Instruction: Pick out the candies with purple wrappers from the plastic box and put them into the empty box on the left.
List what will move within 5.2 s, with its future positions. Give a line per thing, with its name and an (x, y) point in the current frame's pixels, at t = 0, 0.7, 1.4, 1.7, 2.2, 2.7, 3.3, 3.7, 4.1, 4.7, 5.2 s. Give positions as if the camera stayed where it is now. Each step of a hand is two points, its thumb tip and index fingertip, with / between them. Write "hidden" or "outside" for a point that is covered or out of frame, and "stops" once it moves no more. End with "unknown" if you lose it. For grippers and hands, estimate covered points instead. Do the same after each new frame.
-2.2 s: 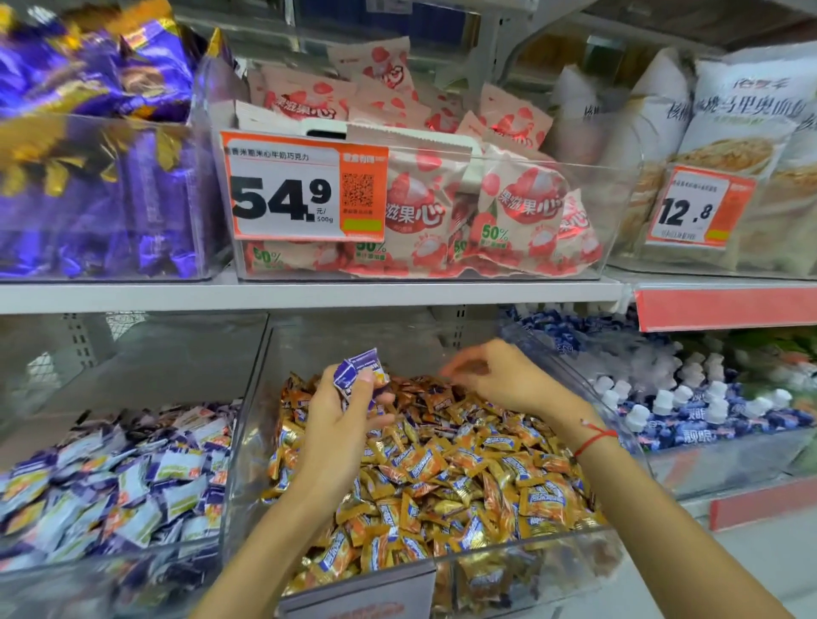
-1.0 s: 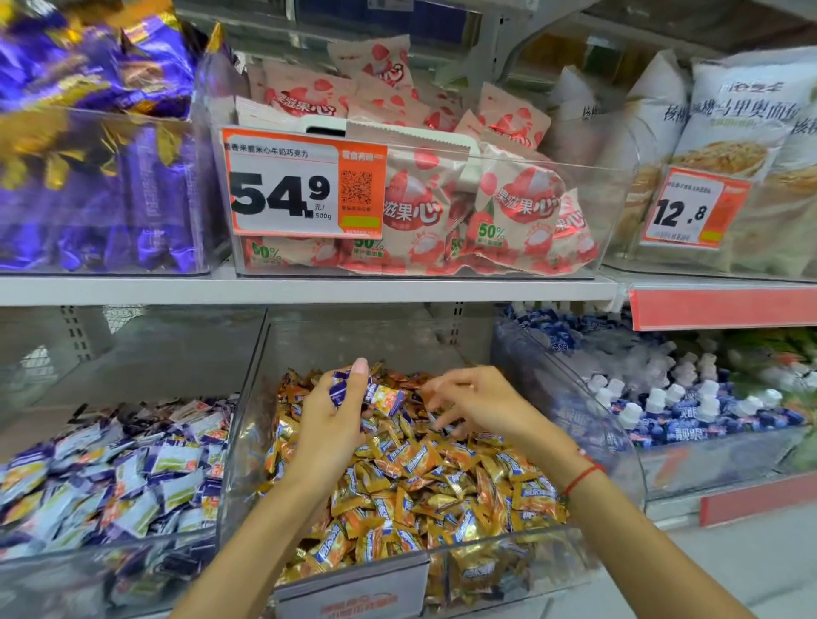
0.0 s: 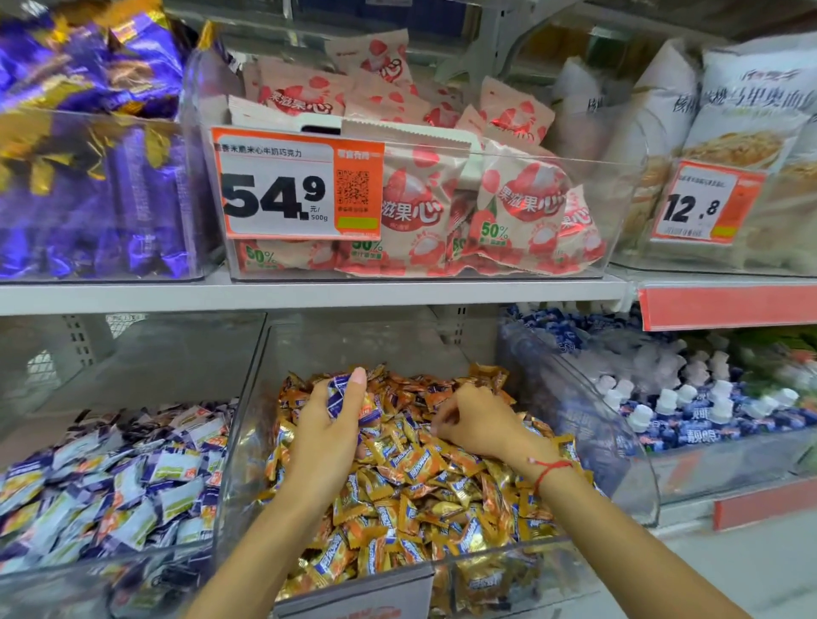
bunch of purple-wrapped candies: (349, 398) (347, 388) (2, 411) hidden hidden hidden hidden hidden hidden hidden hidden
purple-wrapped candy: hidden (417, 385) (167, 393) hidden hidden hidden hidden hidden hidden hidden hidden
purple-wrapped candy: hidden hidden hidden hidden hidden hidden hidden (449, 425) (407, 397) (390, 421) (13, 386)
purple-wrapped candy: hidden hidden hidden hidden hidden hidden hidden hidden (467, 430) (465, 435) (202, 401)
left hand: (357, 367)/(367, 389) (353, 355)/(366, 375) (35, 415)/(20, 389) (39, 474)/(62, 407) (435, 438)/(441, 404) (382, 420)/(387, 392) (480, 449)/(495, 425) (454, 423)/(443, 419) (402, 391)/(391, 405) (410, 406)/(424, 396) (7, 389)/(33, 356)
right hand: (430, 424)/(434, 430) (407, 376)/(420, 392) (153, 400)/(145, 369) (132, 476)/(127, 401) (498, 405)/(489, 413) (408, 438)/(426, 420) (514, 441)/(496, 417) (507, 399)/(485, 400) (488, 451)/(475, 433) (453, 445)/(448, 424) (173, 420)/(155, 405)

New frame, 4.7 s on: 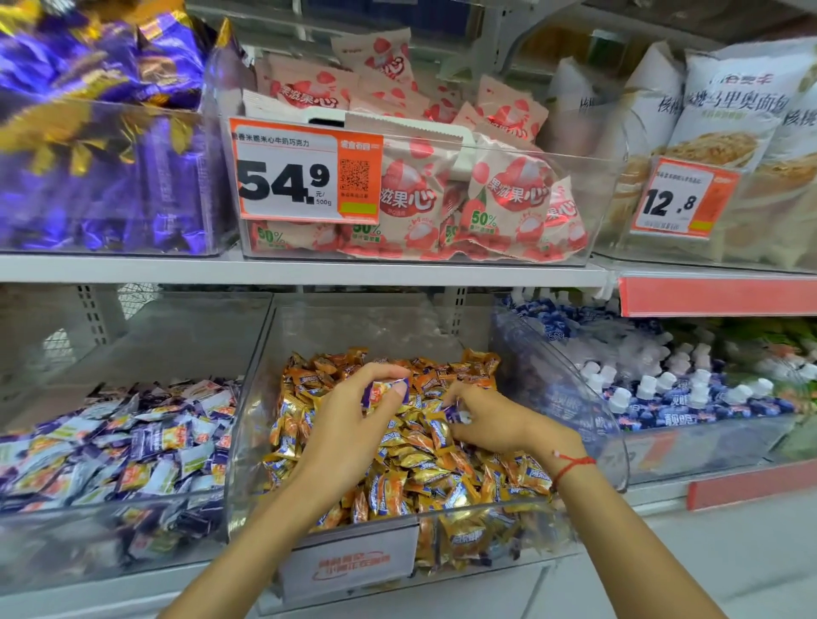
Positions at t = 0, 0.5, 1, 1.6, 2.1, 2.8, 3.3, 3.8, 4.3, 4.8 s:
purple-wrapped candy: (384, 392) (51, 345) hidden hidden hidden hidden hidden hidden hidden hidden
purple-wrapped candy: (456, 413) (216, 365) hidden hidden hidden hidden hidden hidden hidden hidden
bunch of purple-wrapped candies: hidden hidden hidden hidden hidden hidden (458, 419) (511, 355) (521, 352) (531, 350)
left hand: (403, 379)/(416, 370) (47, 346)/(68, 320) (189, 360)/(204, 320) (488, 433)/(492, 405) (405, 426)/(401, 407) (449, 412)/(442, 405) (464, 418)/(458, 401) (520, 370)/(516, 365) (502, 426)/(500, 433) (503, 349)/(502, 349)
right hand: (445, 422)/(441, 403) (190, 380)/(175, 366) (313, 400)/(300, 378) (561, 403)/(536, 363) (544, 403)/(530, 375) (521, 378)/(503, 365) (522, 378)/(512, 364) (509, 343)/(499, 343) (582, 342)/(559, 334) (523, 324)/(512, 344)

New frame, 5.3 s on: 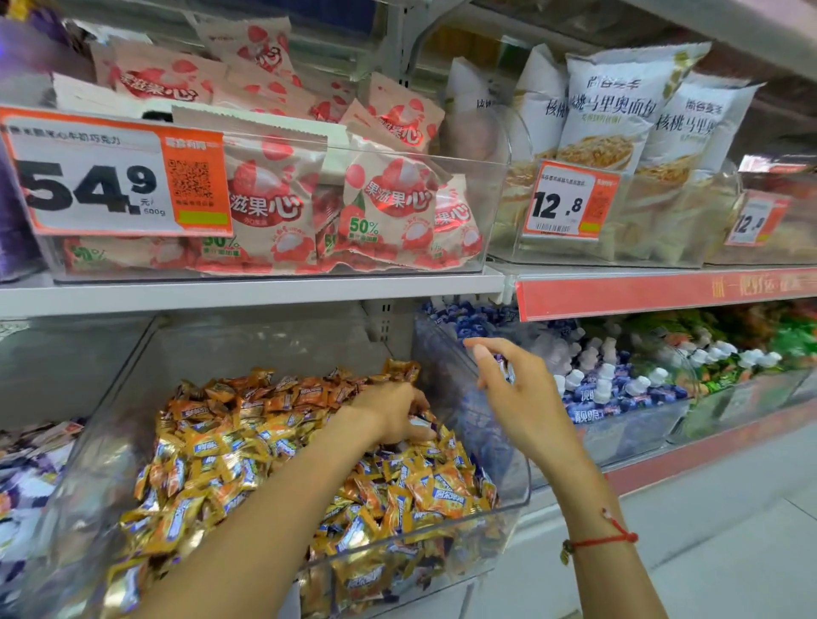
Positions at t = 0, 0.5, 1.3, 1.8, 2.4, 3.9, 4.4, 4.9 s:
bunch of purple-wrapped candies: (503, 368) (477, 384) (464, 357) (450, 383) (466, 372) (464, 375) (481, 373) hidden
purple-wrapped candy: hidden hidden (372, 426) (375, 405) hidden hidden hidden hidden
purple-wrapped candy: hidden hidden hidden hidden hidden hidden (388, 444) (300, 420)
left hand: (433, 437)/(424, 407) (418, 438)/(410, 437) (338, 413)/(367, 394) (383, 415)/(381, 393) (393, 434)/(407, 409) (378, 380)/(381, 352) (393, 441)/(385, 431) (316, 424)/(319, 375)
right hand: (477, 347)/(459, 346) (454, 362)/(435, 347) (455, 338)/(445, 351) (421, 365)/(428, 385) (439, 364)/(454, 357) (440, 358)/(428, 340) (446, 370)/(449, 370) (407, 412)/(407, 399)

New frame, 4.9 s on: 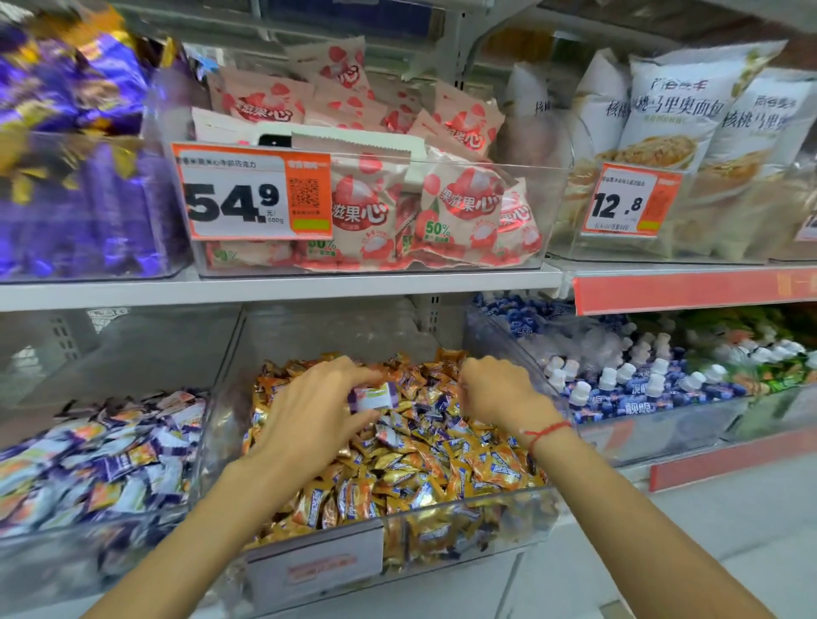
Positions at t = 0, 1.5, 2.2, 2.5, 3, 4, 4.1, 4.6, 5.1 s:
bunch of purple-wrapped candies: hidden hidden hidden hidden hidden (388, 389) (369, 384) (309, 389) (322, 392)
left hand: (388, 401)/(389, 358) (152, 373)/(176, 348) (331, 411)/(337, 383) (341, 412)/(354, 385) (348, 436)/(360, 406) (362, 415)/(373, 397) (366, 398)/(382, 371) (316, 385)/(297, 358) (343, 381)/(355, 383)
right hand: (463, 396)/(462, 384) (232, 448)/(216, 404) (388, 413)/(407, 425) (356, 456)/(337, 421) (398, 399)/(404, 395) (390, 385)/(390, 378) (375, 382)/(372, 375) (377, 427)/(376, 408) (343, 404)/(338, 393)

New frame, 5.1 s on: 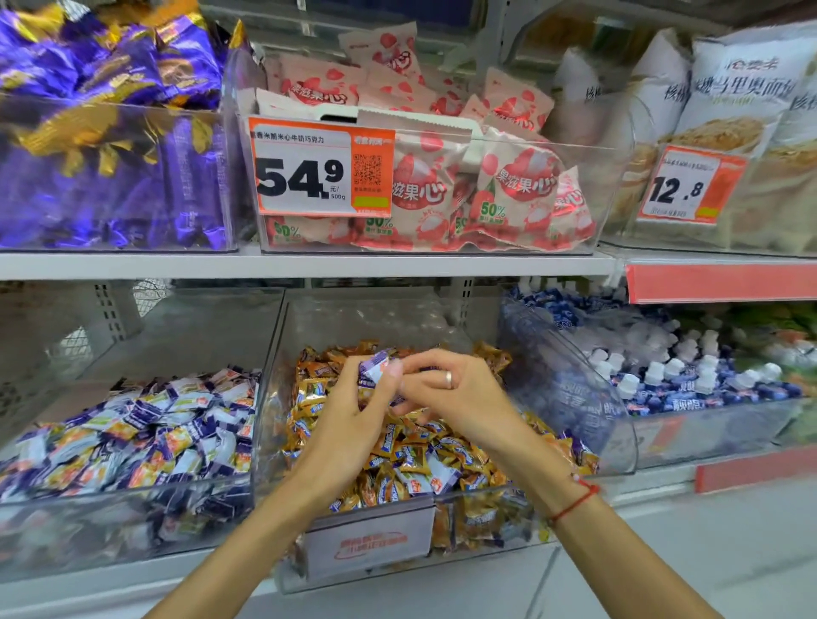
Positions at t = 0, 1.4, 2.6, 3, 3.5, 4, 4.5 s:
bunch of purple-wrapped candies: (373, 370) (357, 384) (364, 374) (359, 375) (361, 378) (364, 378) (336, 378)
purple-wrapped candy: (440, 473) (437, 451) hidden hidden hidden hidden hidden
purple-wrapped candy: hidden hidden hidden (427, 421) (430, 414) (436, 444) (449, 355)
left hand: (397, 359)/(404, 363) (384, 372)/(388, 370) (388, 366)/(383, 353) (384, 363)/(378, 354) (391, 363)/(381, 354) (395, 359)/(384, 360) (374, 376)/(386, 364)
right hand: (393, 383)/(387, 373) (443, 448)/(430, 436) (431, 412)/(420, 386) (471, 418)/(437, 373) (411, 417)/(419, 410) (422, 452)/(408, 432) (443, 355)/(436, 338)

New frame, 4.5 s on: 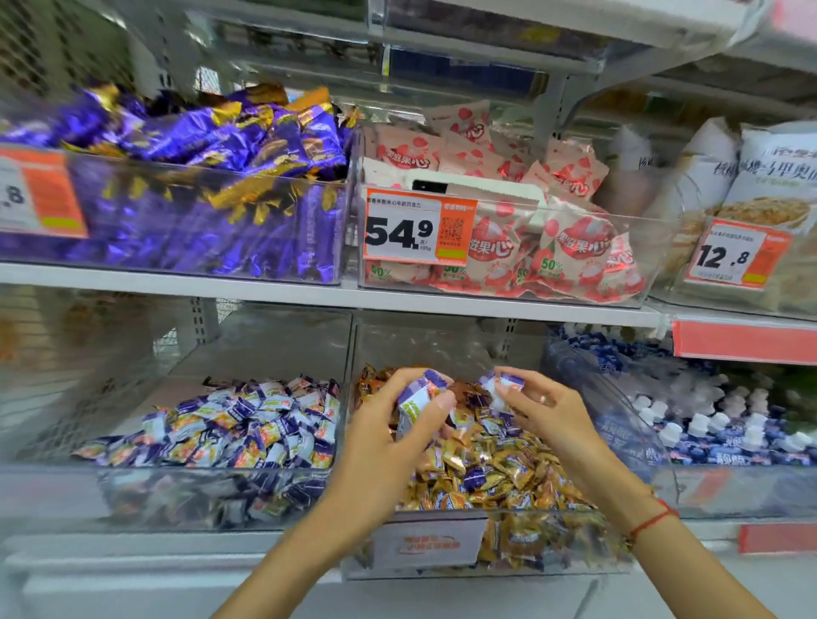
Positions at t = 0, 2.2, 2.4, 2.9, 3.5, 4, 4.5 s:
purple-wrapped candy: hidden hidden (475, 448) (473, 449) (433, 409) (417, 392) (220, 346)
purple-and-white wrapped candies: hidden hidden hidden (518, 430) (513, 441) (473, 451) (325, 360)
left hand: (453, 398)/(459, 389) (446, 408)/(454, 389) (453, 420)/(463, 387) (497, 453)/(490, 411) (463, 403)/(456, 418) (427, 397)/(439, 361) (212, 357)/(227, 328)
right hand: (495, 386)/(490, 370) (467, 433)/(449, 408) (483, 471)/(456, 408) (509, 430)/(491, 413) (479, 465)/(482, 452) (462, 461)/(463, 465) (305, 361)/(309, 360)

